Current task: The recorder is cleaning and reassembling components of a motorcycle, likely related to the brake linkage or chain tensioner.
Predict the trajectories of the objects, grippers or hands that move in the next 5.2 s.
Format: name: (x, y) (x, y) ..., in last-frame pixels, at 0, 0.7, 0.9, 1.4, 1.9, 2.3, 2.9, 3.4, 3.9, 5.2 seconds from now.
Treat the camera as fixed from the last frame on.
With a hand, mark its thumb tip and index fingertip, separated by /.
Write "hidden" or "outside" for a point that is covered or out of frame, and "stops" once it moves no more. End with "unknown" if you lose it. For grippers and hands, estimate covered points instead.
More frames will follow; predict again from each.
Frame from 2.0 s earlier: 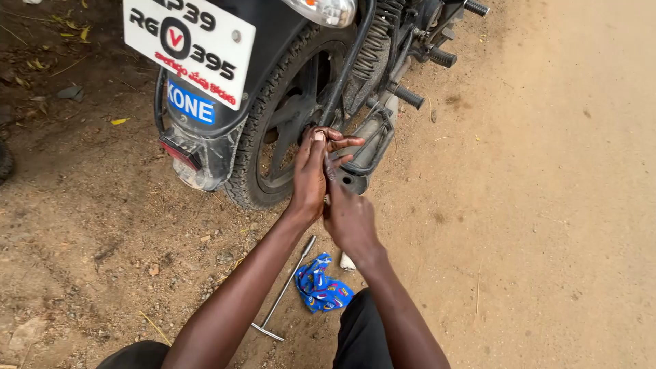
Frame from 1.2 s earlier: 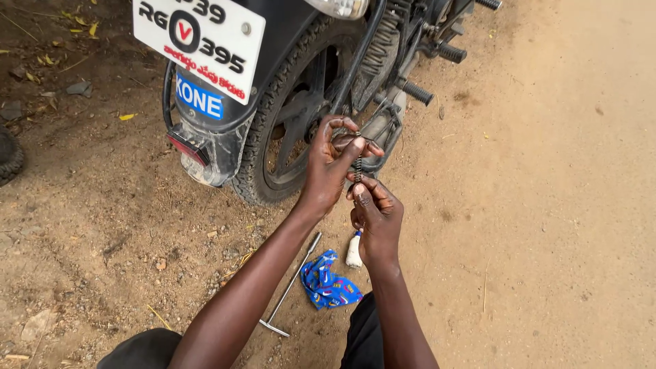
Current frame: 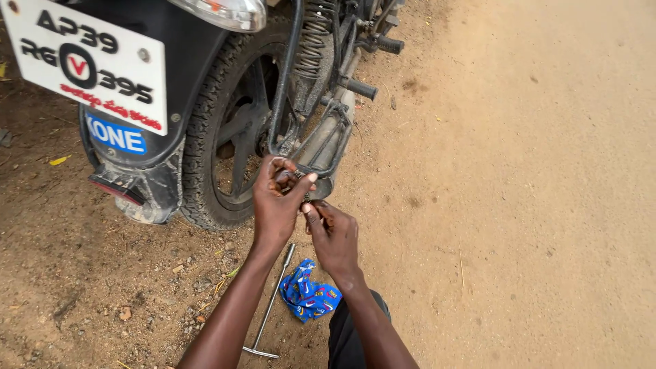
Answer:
thin metal coil spring: (309, 195) (270, 258) (271, 267) (288, 282) (329, 199) (289, 238) (295, 227) (287, 202) (277, 207) (293, 204)
left hand: (312, 176)/(296, 170) (267, 250)/(252, 248) (264, 263)/(249, 262) (278, 276)/(266, 277) (337, 204)/(333, 189) (212, 224)/(214, 209) (284, 211)/(291, 189) (286, 193)/(282, 179) (268, 182)/(266, 167) (291, 184)/(297, 183)
right hand: (305, 206)/(306, 214) (282, 269)/(289, 264) (288, 276)/(288, 269) (304, 285)/(304, 280) (324, 223)/(318, 234) (290, 247)/(283, 253) (296, 233)/(294, 230) (290, 217)/(281, 214) (295, 224)/(273, 218) (297, 224)/(295, 221)

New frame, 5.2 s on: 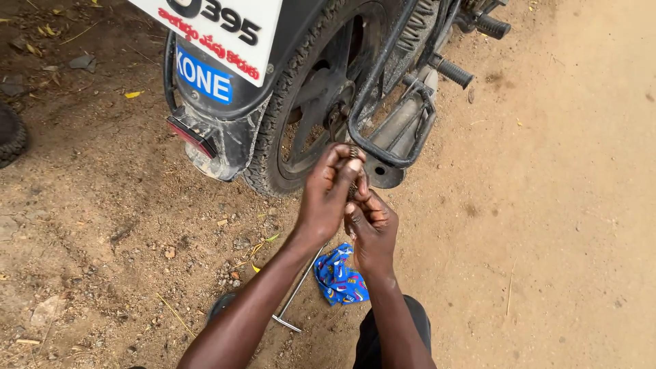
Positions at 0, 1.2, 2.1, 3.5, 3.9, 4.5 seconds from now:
thin metal coil spring: (353, 182) (388, 175) (386, 183) (371, 188) stops
left hand: (358, 161)/(363, 161) (388, 183)/(399, 171) (388, 188)/(403, 170) (365, 180)/(386, 172) (366, 173)/(376, 167) (359, 175)/(366, 169)
right hand: (350, 204)/(348, 201) (373, 209)/(374, 202) (372, 208)/(371, 206) (366, 204)/(366, 195) (374, 202)/(365, 199) (373, 201)/(361, 203)

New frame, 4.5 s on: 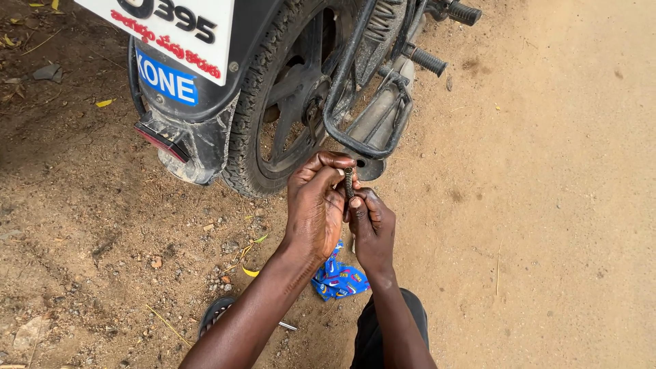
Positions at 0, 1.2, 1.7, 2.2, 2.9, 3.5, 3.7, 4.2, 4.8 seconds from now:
thin metal coil spring: (348, 187) (361, 195) (359, 191) (358, 188) (362, 185) (358, 177) (355, 189) (366, 192) (368, 190)
left hand: (339, 172)/(345, 166) (352, 173)/(369, 166) (349, 176)/(359, 163) (354, 175)/(378, 160) (360, 175)/(385, 160) (354, 177)/(377, 176) (351, 174)/(375, 166) (360, 172)/(361, 161) (365, 182)/(379, 173)
right hand: (355, 197)/(345, 200) (367, 200)/(352, 211) (362, 200)/(349, 201) (366, 200)/(351, 204) (368, 199)/(353, 199) (361, 200)/(352, 204) (356, 200)/(353, 202) (364, 200)/(363, 191) (362, 202)/(366, 187)

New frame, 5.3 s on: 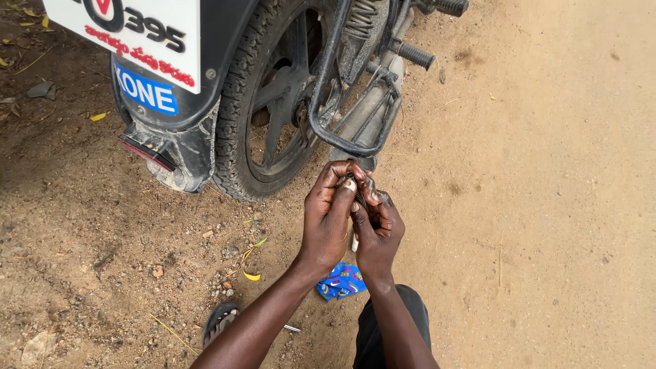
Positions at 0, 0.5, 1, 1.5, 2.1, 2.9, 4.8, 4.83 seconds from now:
thin metal coil spring: (358, 195) (363, 197) (370, 191) (371, 183) (332, 187) (298, 175) hidden hidden
left hand: (352, 184)/(363, 180) (357, 184)/(370, 178) (361, 185)/(376, 172) (358, 181)/(373, 159) (326, 163)/(336, 154) (286, 148)/(291, 143) (559, 348)/(563, 335) (544, 338)/(549, 325)
right hand: (357, 205)/(362, 197) (367, 208)/(365, 196) (377, 201)/(380, 188) (377, 193)/(382, 183) (356, 217)/(359, 206) (345, 82)/(357, 81) (345, 254)/(346, 236) (347, 247)/(348, 230)

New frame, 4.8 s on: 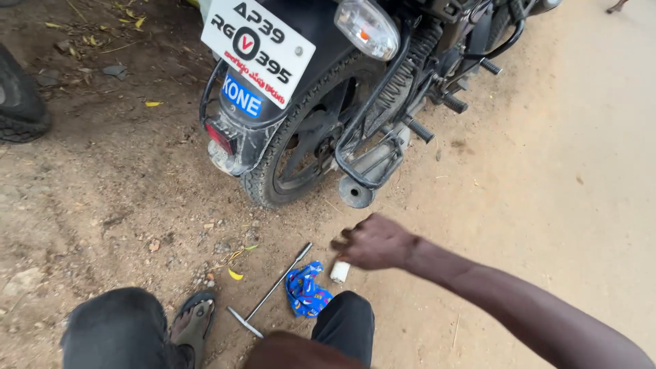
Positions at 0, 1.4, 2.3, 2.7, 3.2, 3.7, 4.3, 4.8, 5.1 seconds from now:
thin metal coil spring: hidden (322, 184) (331, 194) (341, 199) (347, 203) hidden hidden (324, 206) (330, 211)
left hand: outside (314, 181)/(325, 179) (330, 197)/(330, 201) (338, 203)/(339, 205) (344, 200)/(347, 206) (351, 192)/(361, 195) (338, 182)/(341, 193) (333, 183)/(343, 180) (339, 189)/(354, 190)
right hand: (341, 261)/(345, 248) (309, 210)/(321, 195) (327, 210)/(336, 202) (335, 217)/(343, 211) (336, 227)/(340, 226) (345, 227)/(341, 224) (334, 223)/(328, 227) (338, 238)/(343, 228) (348, 232)/(345, 224)

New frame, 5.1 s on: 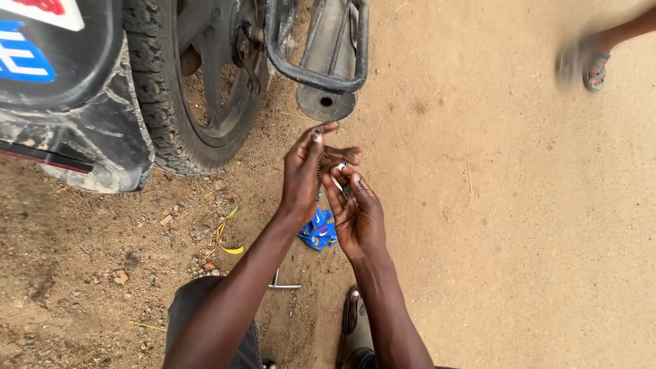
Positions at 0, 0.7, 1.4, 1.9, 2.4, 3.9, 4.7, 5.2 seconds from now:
thin metal coil spring: (320, 171) hidden hidden hidden hidden hidden (261, 163) hidden
small cylindrical metal pin: (346, 192) hidden hidden (306, 196) hidden hidden (338, 180) hidden
left hand: (316, 134)/(336, 124) (290, 147)/(330, 130) (253, 157)/(299, 106) (255, 188)/(267, 101) (271, 199)/(310, 125) (262, 147)/(269, 126) (237, 125)/(263, 97) (307, 142)/(325, 114)
right hand: (351, 180)/(342, 172) (308, 185)/(307, 166) (291, 203)/(280, 186) (299, 199)/(289, 181) (315, 177)/(300, 152) (288, 186)/(278, 176) (371, 158)/(324, 131) (312, 170)/(308, 157)

